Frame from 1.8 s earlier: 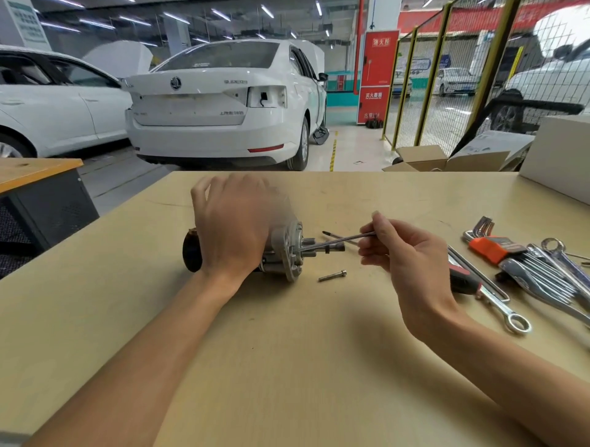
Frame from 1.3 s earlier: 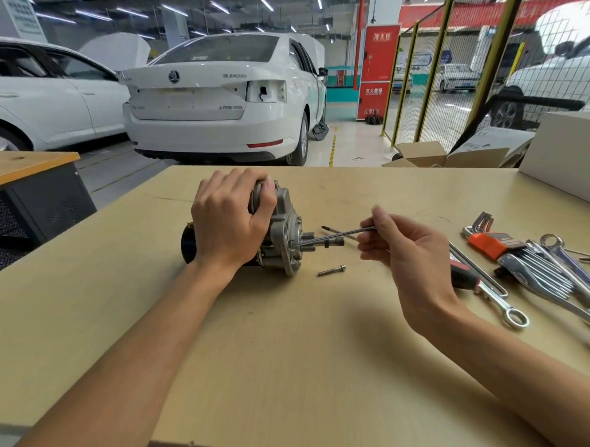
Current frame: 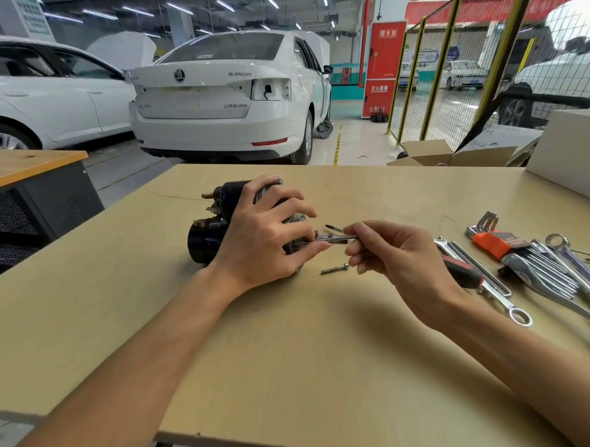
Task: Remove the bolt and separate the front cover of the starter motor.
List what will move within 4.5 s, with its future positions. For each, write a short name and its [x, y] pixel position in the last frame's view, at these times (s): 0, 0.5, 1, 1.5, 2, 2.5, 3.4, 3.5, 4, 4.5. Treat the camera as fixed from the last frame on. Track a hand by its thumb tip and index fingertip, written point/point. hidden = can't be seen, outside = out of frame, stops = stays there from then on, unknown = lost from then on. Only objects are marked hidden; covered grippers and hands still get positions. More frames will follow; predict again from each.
right hand: [360, 227]/[345, 234] [365, 223]/[341, 231] [361, 230]/[358, 259] [359, 225]/[385, 268] [360, 230]/[366, 261] [366, 213]/[353, 255] [358, 243]/[363, 260] [365, 230]/[373, 255] [357, 234]/[374, 253] [370, 208]/[357, 262]

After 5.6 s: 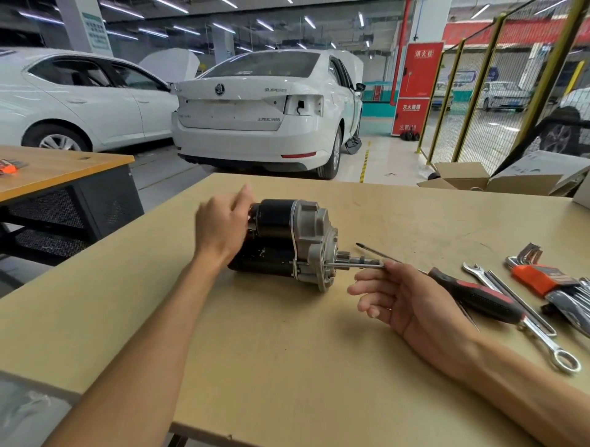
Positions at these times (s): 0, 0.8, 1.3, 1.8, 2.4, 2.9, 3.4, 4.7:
silver L-shaped hex key: [358, 265] [357, 265] [358, 265] [357, 266] [359, 260] [373, 253] [379, 257] [380, 257]
left hand: [242, 182]/[248, 220] [238, 177]/[244, 215] [237, 177]/[251, 214] [250, 177]/[255, 208] [327, 210]/[308, 203] [361, 244]/[345, 244] [364, 247]/[342, 247] [365, 251]/[344, 246]
right hand: [379, 260]/[356, 281] [382, 259]/[355, 279] [381, 258]/[355, 278] [379, 260]/[353, 278] [378, 257]/[353, 272] [396, 246]/[377, 273] [394, 271]/[380, 275] [405, 245]/[391, 279]

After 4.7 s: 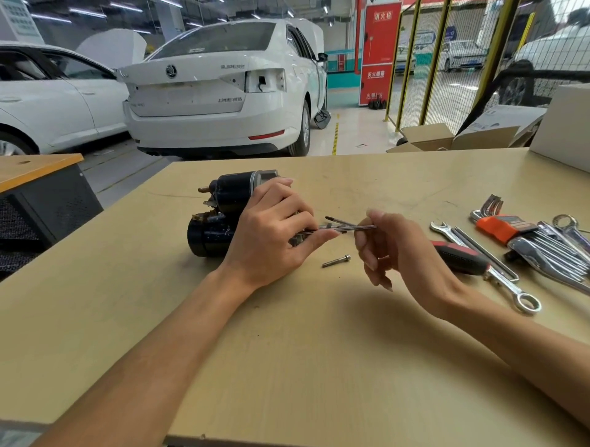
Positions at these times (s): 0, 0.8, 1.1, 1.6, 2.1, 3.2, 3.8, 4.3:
right hand: [368, 212]/[358, 250] [363, 233]/[356, 249] [358, 212]/[375, 248] [358, 219]/[352, 243] [369, 226]/[344, 237] [376, 204]/[361, 248] [373, 234]/[352, 246] [376, 206]/[359, 246]

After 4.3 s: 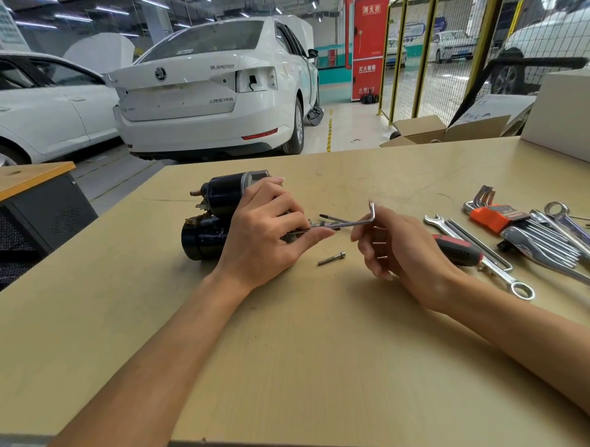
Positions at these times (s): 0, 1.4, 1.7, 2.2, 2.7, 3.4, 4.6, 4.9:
right hand: [367, 201]/[353, 242] [369, 222]/[345, 239] [368, 217]/[346, 224] [366, 223]/[346, 239] [370, 199]/[350, 239] [372, 204]/[352, 225] [362, 225]/[343, 237] [370, 204]/[352, 229]

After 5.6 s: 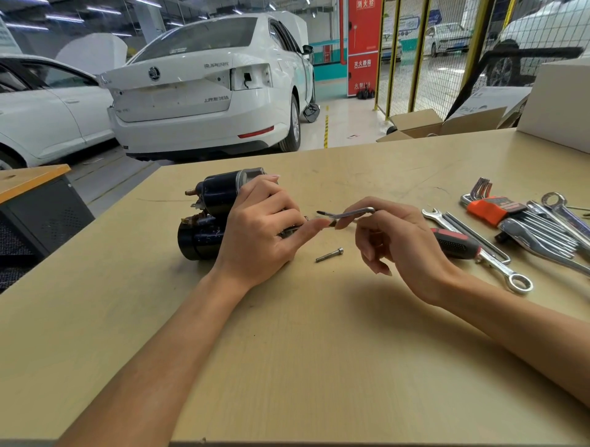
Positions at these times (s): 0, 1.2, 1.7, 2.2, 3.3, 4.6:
right hand: [364, 220]/[340, 230] [362, 209]/[341, 218] [363, 225]/[344, 236] [364, 191]/[347, 237] [366, 199]/[345, 233] [368, 215]/[343, 221]

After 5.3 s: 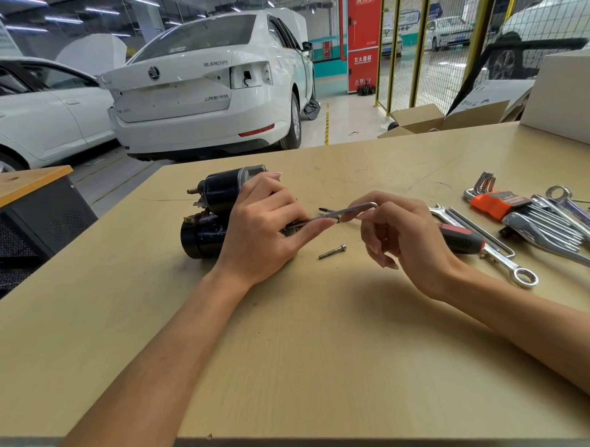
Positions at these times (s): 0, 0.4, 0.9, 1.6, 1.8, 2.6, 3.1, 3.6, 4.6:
silver L-shaped hex key: [340, 212] [343, 213] [341, 213] [341, 212] [342, 214] [339, 213] [340, 205] [357, 284] [357, 284]
small silver bolt: [332, 252] [332, 252] [332, 252] [332, 252] [332, 252] [332, 252] [332, 252] [332, 252] [325, 232]
left hand: [325, 213]/[303, 217] [325, 213]/[301, 218] [325, 212]/[300, 217] [324, 209]/[301, 217] [325, 213]/[301, 217] [324, 213]/[300, 217] [320, 207]/[302, 217] [313, 204]/[298, 219] [318, 231]/[309, 219]
right hand: [365, 217]/[345, 225] [369, 190]/[352, 222] [360, 214]/[343, 220] [364, 207]/[344, 213] [370, 187]/[350, 225] [364, 195]/[348, 227] [367, 195]/[348, 211] [340, 230]/[338, 245] [336, 238]/[338, 240]

